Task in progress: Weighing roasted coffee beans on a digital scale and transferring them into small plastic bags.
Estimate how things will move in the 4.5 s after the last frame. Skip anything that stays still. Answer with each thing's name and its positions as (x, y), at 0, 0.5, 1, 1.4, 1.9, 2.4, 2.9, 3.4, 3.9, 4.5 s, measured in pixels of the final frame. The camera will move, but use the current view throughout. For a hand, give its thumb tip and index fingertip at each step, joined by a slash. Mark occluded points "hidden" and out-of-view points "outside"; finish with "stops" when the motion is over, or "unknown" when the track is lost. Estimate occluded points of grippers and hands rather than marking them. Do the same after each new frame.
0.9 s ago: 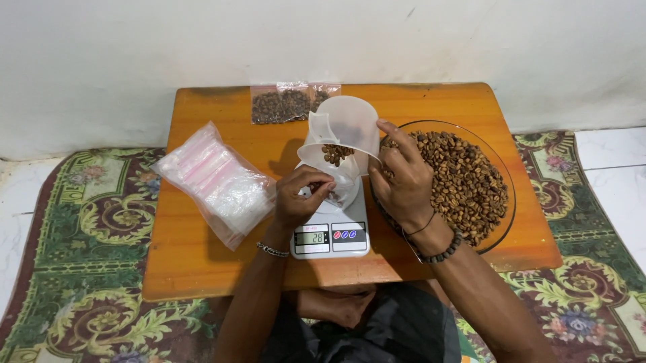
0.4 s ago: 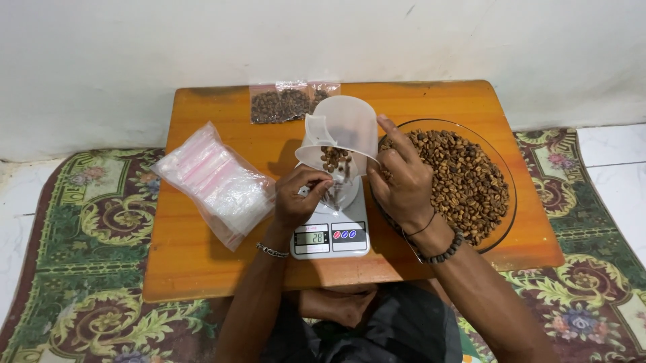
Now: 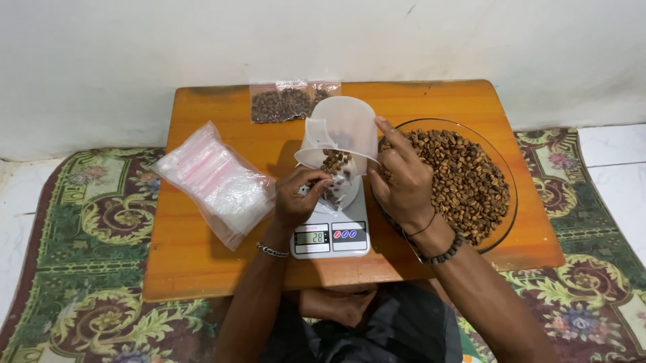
translucent plastic measuring cup: (341, 134) (339, 132) (337, 134) (337, 133) (333, 141) (354, 115) (340, 148) (333, 156) stops
small clear zip bag of coffee beans: (335, 194) (334, 192) (332, 192) (332, 191) (331, 191) (330, 185) (314, 176) (308, 181) (312, 189) (311, 198)
left hand: (331, 180)/(331, 176) (330, 180)/(330, 178) (329, 179)/(330, 176) (328, 178)/(328, 175) (330, 177)/(321, 175) (326, 174)/(324, 175) (313, 179)/(313, 178) (305, 184)/(304, 183) (289, 185)/(268, 169) (319, 191)/(305, 175)
right hand: (373, 151)/(379, 169) (372, 152)/(379, 168) (370, 152)/(378, 168) (368, 153)/(377, 169) (364, 158)/(375, 177) (393, 112)/(401, 122) (367, 130)/(368, 120) (329, 176)/(328, 157) (327, 181)/(326, 182) (323, 192)/(327, 197)

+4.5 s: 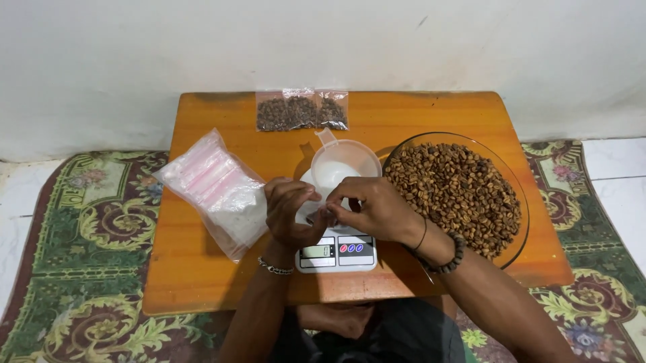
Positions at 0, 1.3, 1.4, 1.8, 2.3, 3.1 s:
small clear zip bag of coffee beans: (320, 211) (315, 203) (314, 201) (319, 203) (320, 202) (257, 156)
left hand: (329, 204)/(315, 188) (301, 192)/(274, 171) (298, 191)/(273, 168) (303, 193)/(276, 160) (299, 195)/(280, 160) (246, 162)/(239, 151)
right hand: (332, 205)/(336, 210) (337, 196)/(334, 200) (336, 196)/(332, 200) (342, 189)/(340, 194) (341, 191)/(337, 192) (408, 223)/(407, 211)

